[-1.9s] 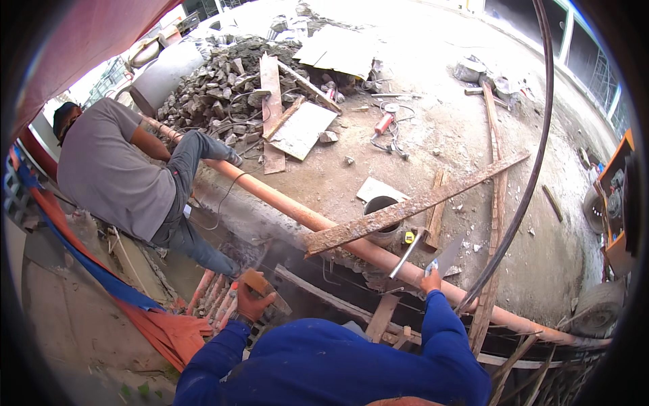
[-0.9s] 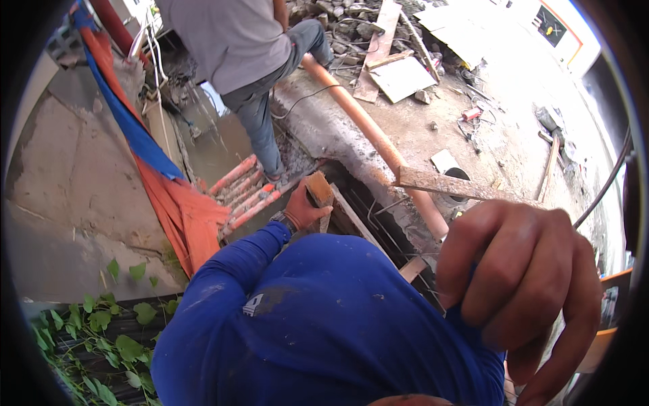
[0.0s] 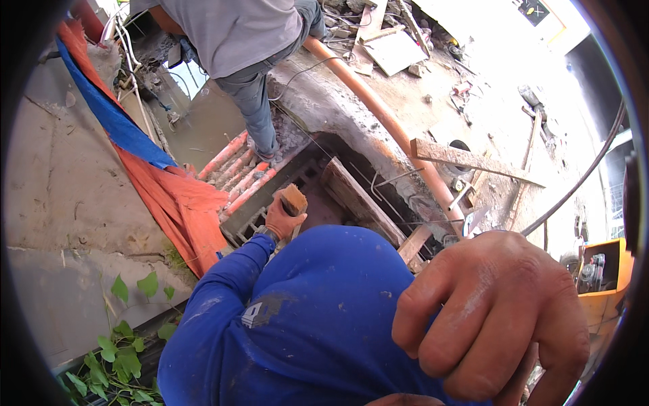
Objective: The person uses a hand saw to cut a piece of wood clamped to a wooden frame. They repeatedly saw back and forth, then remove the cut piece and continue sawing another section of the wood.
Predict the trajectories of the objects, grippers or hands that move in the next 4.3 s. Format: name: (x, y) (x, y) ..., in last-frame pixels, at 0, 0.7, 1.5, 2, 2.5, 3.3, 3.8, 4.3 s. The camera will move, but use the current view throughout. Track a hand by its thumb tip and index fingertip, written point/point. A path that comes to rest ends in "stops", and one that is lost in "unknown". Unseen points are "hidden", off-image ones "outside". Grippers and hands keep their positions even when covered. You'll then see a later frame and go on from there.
short wooden plank: (294, 202) (292, 201) (360, 159) (377, 160) (375, 166) (434, 145) (442, 157) (445, 157)
left hand: (306, 216)/(290, 193) (305, 214)/(291, 191) (378, 183)/(359, 139) (388, 192)/(374, 140) (277, 174)/(282, 177) (370, 129)/(370, 123) (411, 144)/(402, 131) (400, 153)/(387, 147)
right hand: outside (450, 311)/(438, 315) (340, 195)/(357, 166) (354, 185)/(366, 163) (401, 161)/(409, 150) (470, 145)/(465, 146) (473, 161)/(472, 165) (469, 166)/(475, 168)

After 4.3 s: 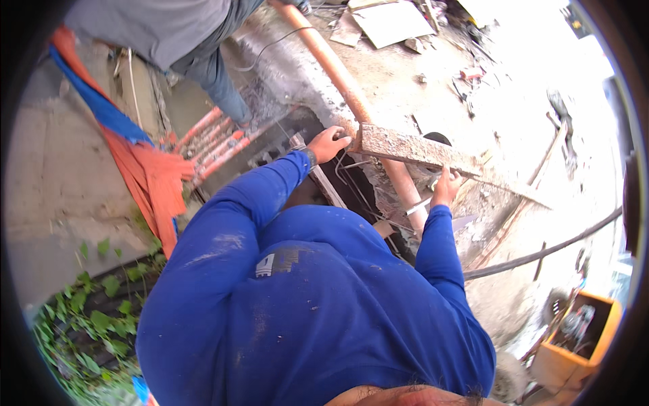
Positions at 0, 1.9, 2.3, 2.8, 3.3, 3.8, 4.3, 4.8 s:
short wooden plank: (418, 149) (397, 152) (395, 151) (410, 156) (406, 154) (370, 132) (324, 128) (323, 131)
long cement-stained wooden plank: (483, 175) (483, 175) (483, 175) (463, 169) (463, 167) (439, 156) (409, 156) (414, 156)
left hand: (349, 140)/(340, 131) (317, 154)/(313, 143) (368, 140)/(360, 127) (377, 143)/(366, 137) (368, 141)/(366, 135) (315, 110)/(321, 107) (258, 97)/(266, 97) (247, 101)/(258, 100)
right hand: (446, 165)/(456, 168) (412, 164)/(412, 137) (409, 166)/(415, 134) (430, 169)/(423, 170) (424, 163)/(416, 164) (370, 207)/(368, 207) (326, 195)/(328, 194) (398, 164)/(396, 166)

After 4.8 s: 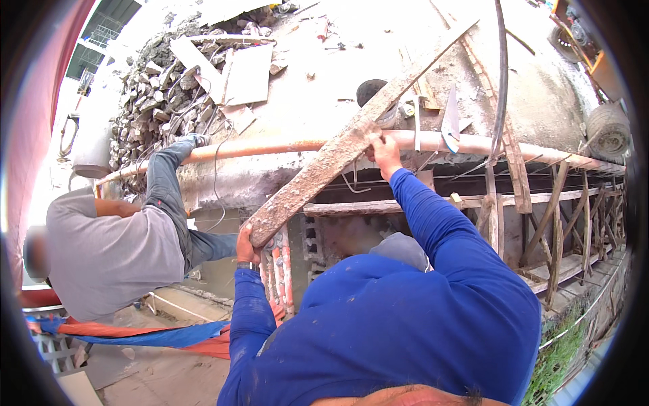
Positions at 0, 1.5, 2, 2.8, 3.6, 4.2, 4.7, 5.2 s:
hand saw with blue handle: (451, 119) (448, 121) (456, 116) (367, 116) (381, 87) (387, 86) (376, 96) (366, 73)
short wooden plank: (309, 183) (301, 194) (304, 190) (303, 189) (302, 188) (303, 191) (313, 186) (323, 163)
long cement-stained wooden plank: (367, 119) (380, 108) (383, 104) (390, 98) (381, 107) (379, 104) (367, 128) (398, 89)
left hand: (247, 227)/(252, 219) (234, 241)/(241, 237) (238, 244)/(242, 238) (239, 242)/(243, 237) (237, 240)/(241, 234) (239, 241)/(243, 235) (261, 229)/(259, 229) (279, 214)/(270, 219)
right hand: (369, 135)/(370, 138) (442, 146)/(450, 144) (451, 141)/(453, 145) (413, 147)/(413, 145) (406, 142)/(407, 140) (404, 126)/(405, 122) (375, 112)/(375, 109) (383, 91)/(384, 87)

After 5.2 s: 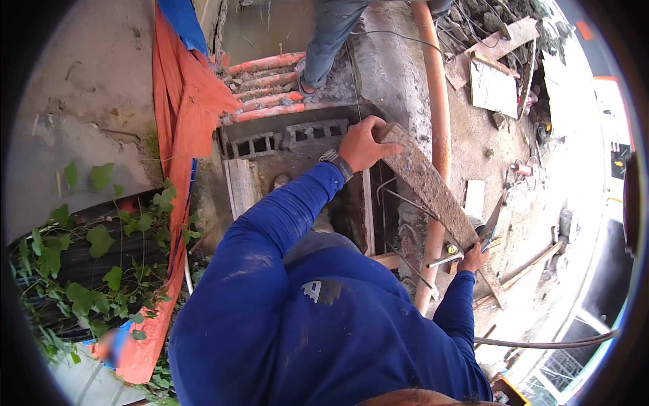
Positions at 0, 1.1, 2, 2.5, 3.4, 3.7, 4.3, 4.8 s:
hand saw with blue handle: (492, 223) (461, 252) (451, 261) (493, 238) (494, 234) (527, 245) (487, 271) (472, 242)
short wooden plank: (431, 186) (393, 125) (374, 123) (381, 124) (410, 151) (482, 156) (482, 190) (482, 190)
long cement-stained wooden plank: (475, 249) (471, 235) (467, 236) (474, 241) (485, 261) (485, 261) (488, 235) (499, 216)
left hand: (398, 150)/(382, 127) (367, 67)/(368, 64) (360, 68)/(357, 64) (358, 67)/(356, 67) (394, 90)/(394, 74) (470, 128)/(463, 119) (462, 200)/(469, 175) (476, 164)/(487, 147)
right hand: (478, 240)/(479, 239) (434, 272)/(433, 271) (433, 282)/(429, 283) (465, 241)/(463, 244) (486, 233)/(484, 237) (523, 240)/(523, 243) (450, 290)/(452, 290) (433, 275)/(431, 279)

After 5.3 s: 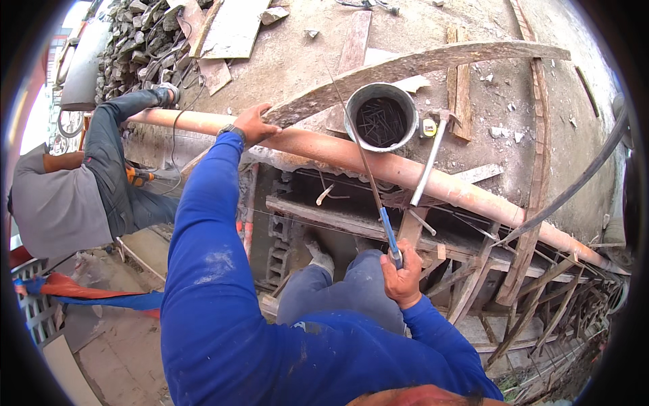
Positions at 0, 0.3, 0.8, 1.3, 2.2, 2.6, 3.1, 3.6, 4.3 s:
hand saw with blue handle: (371, 183) (356, 177) (392, 88) (330, 117) (315, 132) (318, 128) (327, 128) (377, 74) (400, 56)
long cement-stained wooden plank: (370, 75) (360, 76) (333, 92) (333, 98) (336, 99) (337, 103) (342, 104) (340, 103) (334, 110)
bucket of nails: (381, 117) (381, 117) (381, 117) (381, 117) (381, 117) (381, 117) (381, 117) (381, 117) (396, 122)
left hand: (276, 132)/(268, 109) (270, 133)/(260, 112) (277, 134)/(265, 111) (282, 145)/(268, 123) (293, 151)/(276, 126) (308, 141)/(293, 124) (315, 138)/(299, 119) stops
right hand: (382, 257)/(389, 251) (368, 251)/(376, 248) (378, 143)/(384, 139) (351, 174)/(359, 177) (345, 181)/(355, 187) (355, 176)/(362, 184) (362, 176)/(368, 183) (377, 131)/(387, 129) (425, 101)/(434, 98)

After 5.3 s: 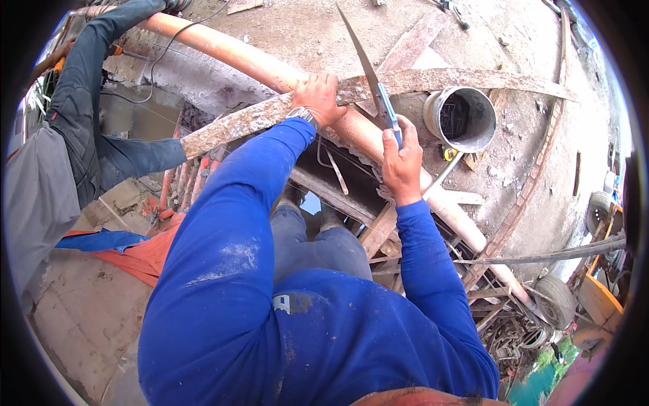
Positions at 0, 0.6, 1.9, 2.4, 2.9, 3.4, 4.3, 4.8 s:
hand saw with blue handle: (371, 77) (388, 129) (387, 132) (400, 156) (386, 130) (370, 83) (387, 135) (398, 161)
long cement-stained wooden plank: (385, 83) (378, 86) (366, 89) (375, 86) (368, 86) stops
right hand: (385, 130)/(393, 118) (411, 195)/(414, 177) (408, 185)/(406, 175) (421, 234)/(420, 218) (407, 183)/(408, 168) (388, 115)/(389, 109) (402, 185)/(405, 170) (412, 233)/(415, 216)

